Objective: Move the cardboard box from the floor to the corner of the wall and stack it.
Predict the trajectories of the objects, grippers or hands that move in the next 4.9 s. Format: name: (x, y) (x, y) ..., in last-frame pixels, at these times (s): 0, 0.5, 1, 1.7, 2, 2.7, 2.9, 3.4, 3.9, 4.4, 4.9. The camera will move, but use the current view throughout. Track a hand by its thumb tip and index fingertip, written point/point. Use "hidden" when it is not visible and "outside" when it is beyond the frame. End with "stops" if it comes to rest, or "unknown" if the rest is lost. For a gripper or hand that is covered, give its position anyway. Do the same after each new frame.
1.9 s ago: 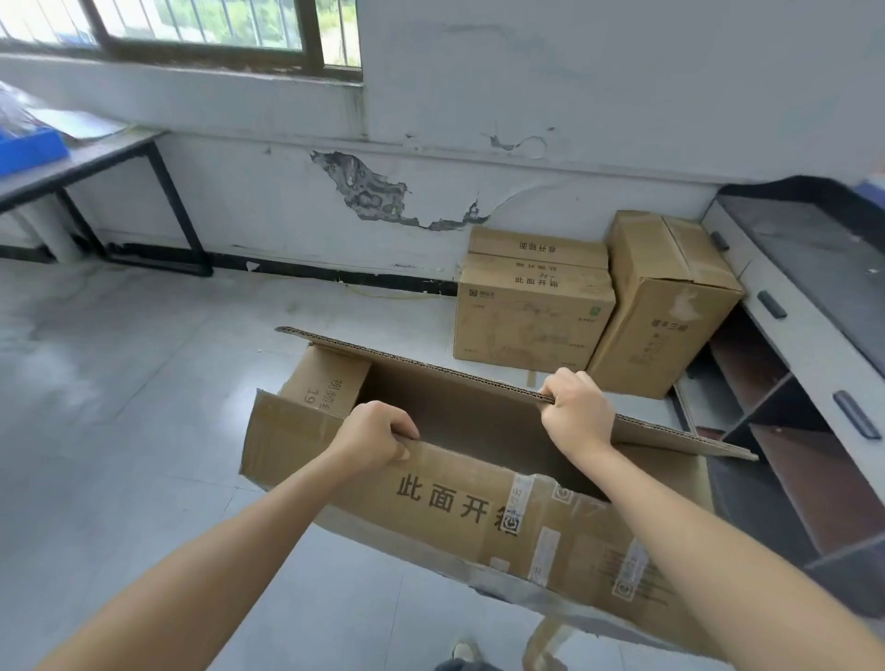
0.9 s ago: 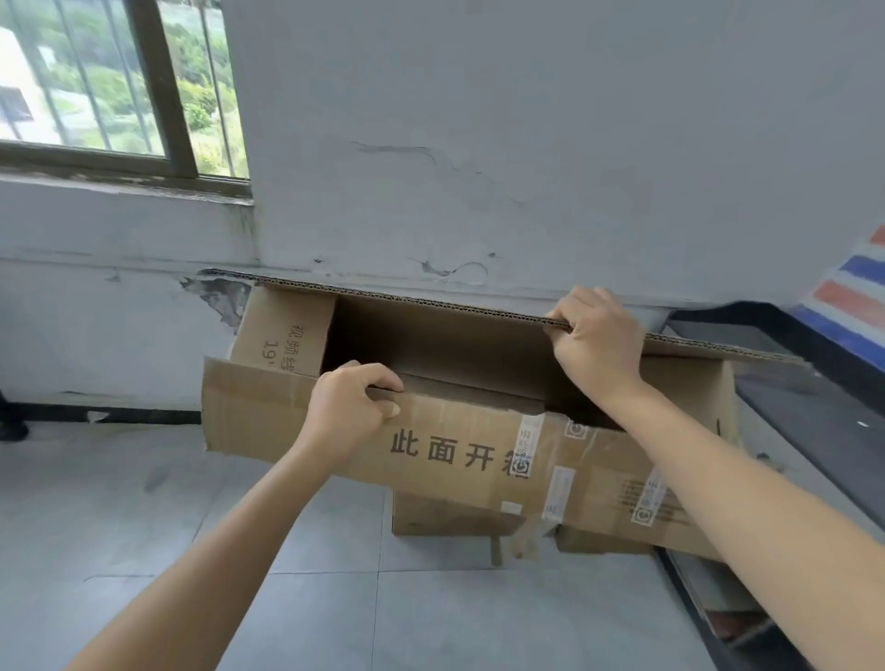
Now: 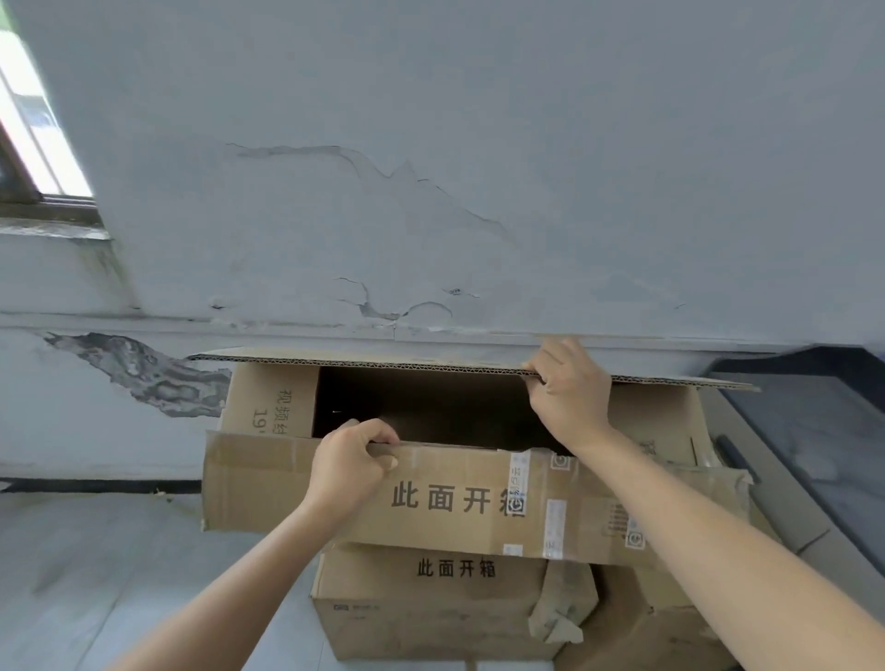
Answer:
cardboard box with white tape strips: (467, 463) (469, 363) (473, 347) (476, 340) (479, 340) (473, 348) (472, 345) (476, 350) (499, 353) stops
left hand: (392, 452)/(402, 445) (427, 358)/(431, 352) (453, 349)/(433, 343) (459, 367)/(443, 319) (462, 365)/(444, 317) (359, 337)/(317, 337) (350, 333)/(312, 332) (360, 342)/(319, 342) (373, 468)/(356, 472) outside outside
right hand: (539, 384)/(532, 379) (524, 306)/(519, 304) (521, 343)/(525, 351) (515, 330)/(520, 321) (524, 325)/(524, 323) (581, 332)/(613, 332) (585, 329)/(618, 330) (579, 334)/(608, 329) (465, 418)/(462, 417) (343, 586)/(354, 602) outside

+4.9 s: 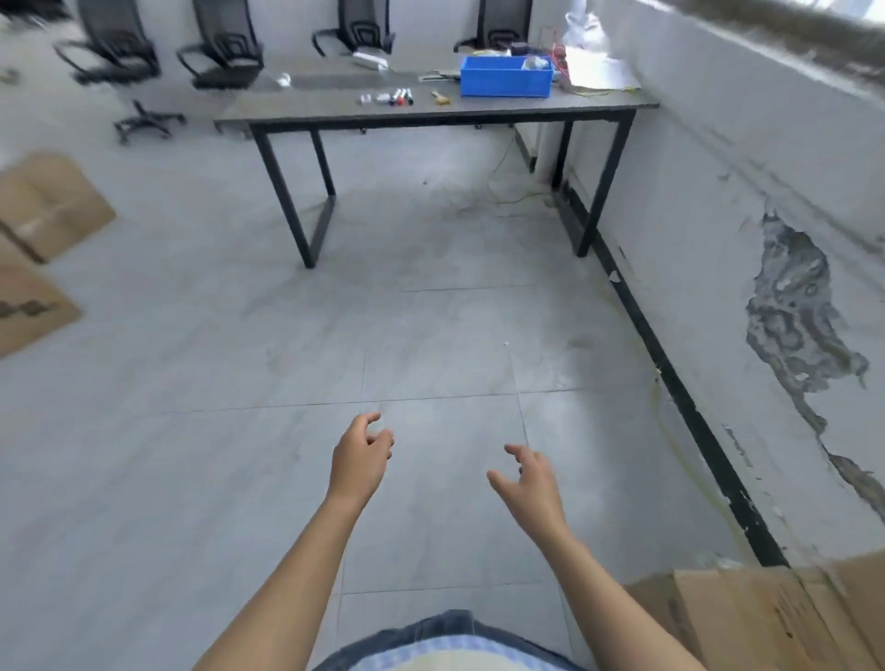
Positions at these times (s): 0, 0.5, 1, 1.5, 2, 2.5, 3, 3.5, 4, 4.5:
left hand: (384, 432)/(379, 413) (252, 421)/(248, 418) (230, 381)/(224, 388) (8, 394)/(6, 405) outside outside outside outside outside outside
right hand: (489, 469)/(504, 446) (361, 378)/(366, 381) (295, 332)/(296, 335) (124, 316)/(127, 318) outside outside outside outside outside outside

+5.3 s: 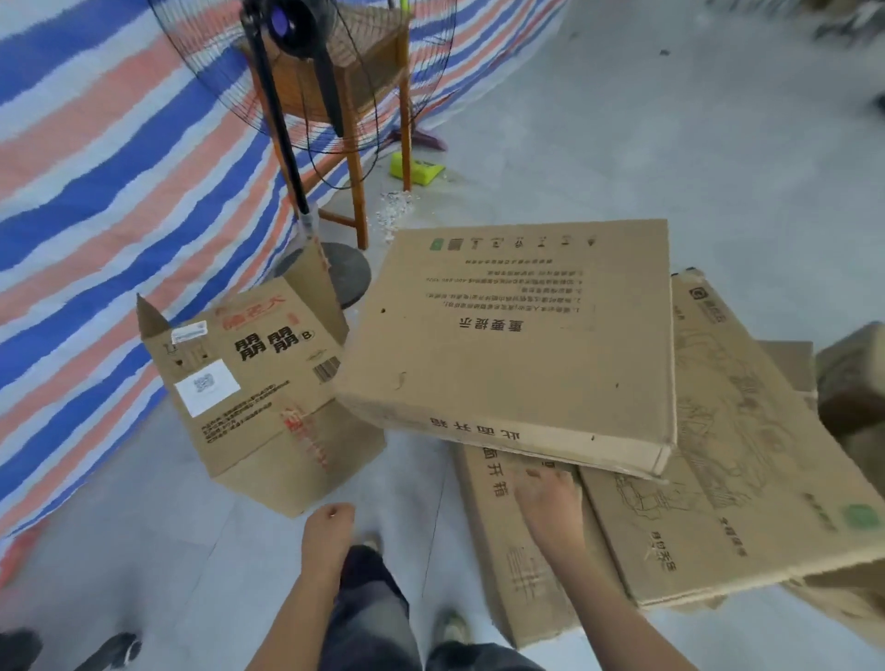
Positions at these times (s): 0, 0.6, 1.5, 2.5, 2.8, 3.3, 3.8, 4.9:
cardboard box sealed with clear tape: (512, 343) (510, 335) (534, 317) (750, 379) (842, 472) outside hidden hidden
left hand: (351, 513)/(351, 519) (361, 368)/(356, 368) (348, 323)/(354, 330) (686, 85)/(681, 33) outside outside unknown
right hand: (522, 485)/(527, 471) (595, 432)/(631, 427) (697, 390)/(728, 381) outside unknown

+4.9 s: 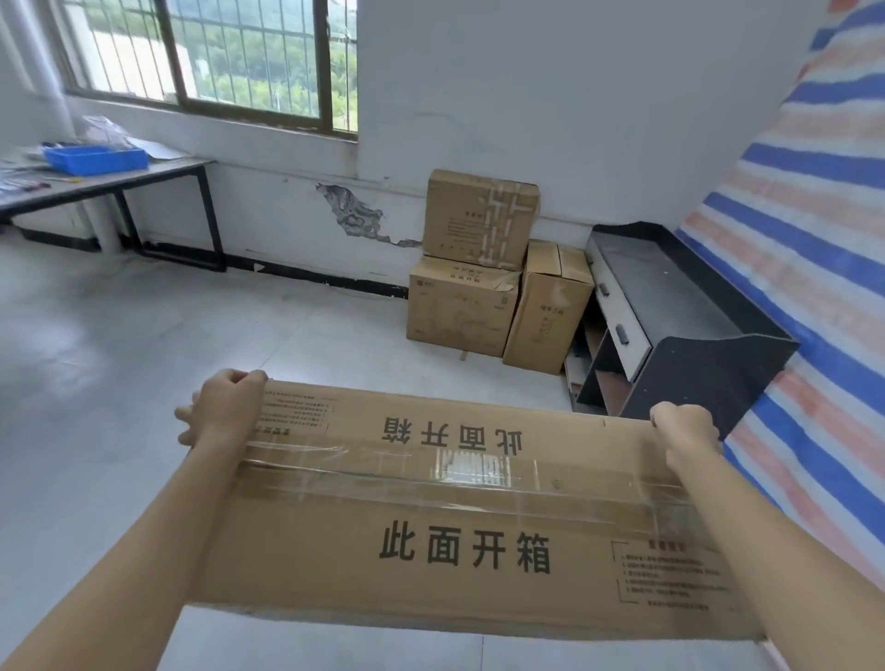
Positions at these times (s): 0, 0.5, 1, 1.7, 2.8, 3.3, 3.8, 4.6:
cardboard box sealed with clear tape: (463, 505) (449, 344) (421, 273) (472, 229) (468, 191) (477, 200) (474, 198) (465, 193)
left hand: (254, 377)/(257, 383) (305, 279)/(303, 289) (324, 223)/(320, 232) (391, 186)/(390, 190) (412, 162)/(412, 162) (432, 174)/(430, 173) (429, 183)/(420, 180) (390, 188)/(385, 191)
right hand: (659, 420)/(670, 425) (574, 297)/(572, 304) (518, 246)/(518, 249) (544, 217)/(547, 220) (529, 179)/(533, 185) (527, 190)/(531, 192) (516, 190)/(522, 187) (415, 181)/(414, 188)

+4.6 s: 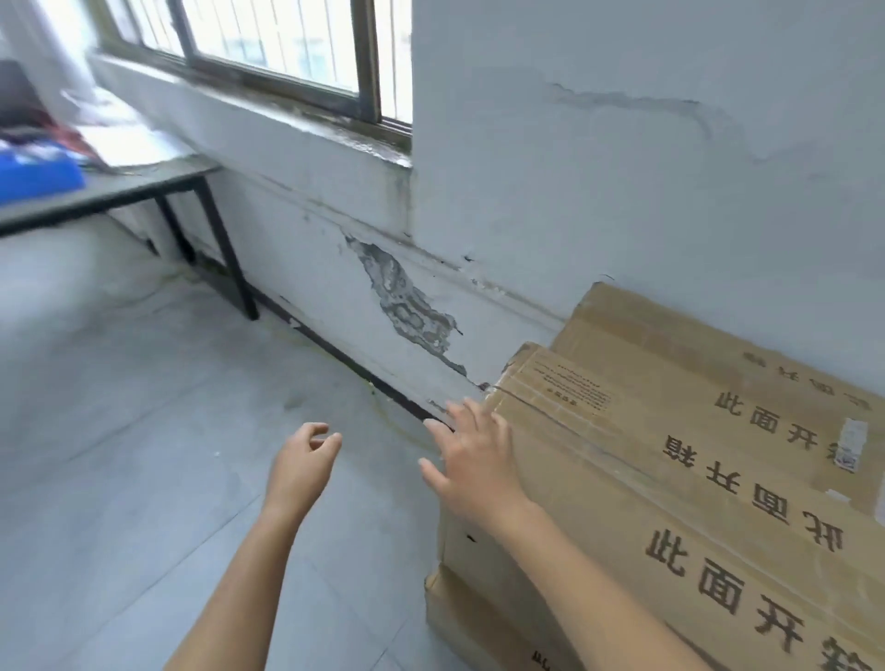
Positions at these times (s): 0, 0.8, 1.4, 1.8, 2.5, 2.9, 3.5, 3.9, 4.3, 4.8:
left hand: (335, 437)/(329, 428) (473, 512)/(454, 469) outside unknown
right hand: (424, 459)/(432, 451) (470, 438)/(456, 418) outside outside unknown

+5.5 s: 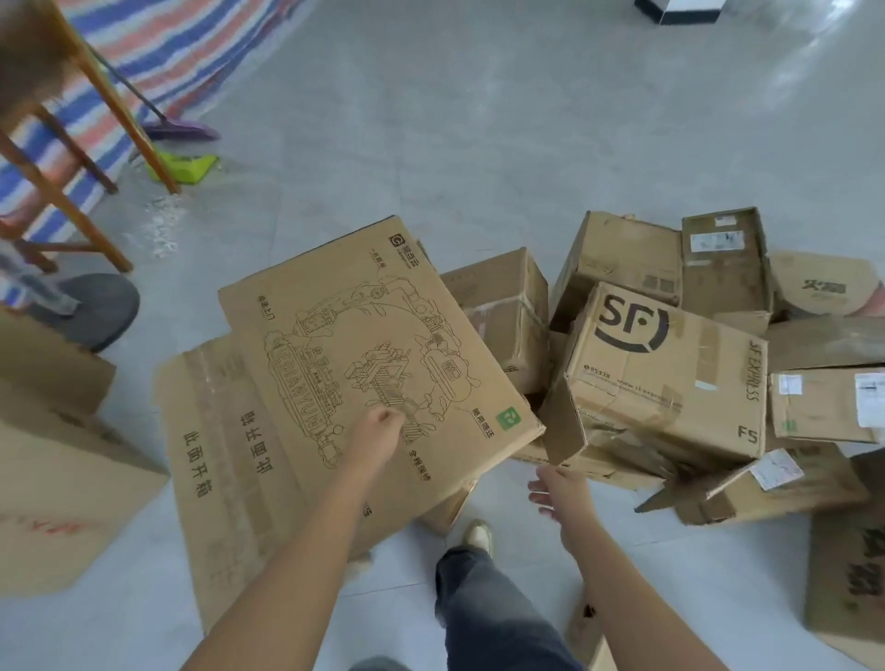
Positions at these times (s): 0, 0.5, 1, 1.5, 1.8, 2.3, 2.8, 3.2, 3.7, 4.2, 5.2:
cardboard box with line illustration: (376, 380) (376, 380) (368, 372) (377, 370) (371, 377) (368, 318) (384, 323) (381, 314) (388, 318) (392, 319) (380, 322)
left hand: (398, 416)/(408, 427) (417, 282)/(418, 288) (412, 270)/(405, 259) (396, 234)/(376, 223) (376, 210)/(348, 218) (238, 112)/(221, 137) (232, 190)/(208, 209) (384, 249)/(388, 242) (405, 292)/(404, 273) (407, 269)/(411, 253) (389, 255)/(383, 234)
right hand: (539, 477)/(535, 480) (554, 409)/(551, 412) (536, 398)/(539, 414) (522, 416)/(525, 422) (519, 422)/(522, 442) (544, 367)/(541, 389) (521, 369)/(563, 394) (523, 366)/(580, 327) (502, 298)/(503, 258) (503, 275)/(497, 248) (514, 288)/(514, 261)

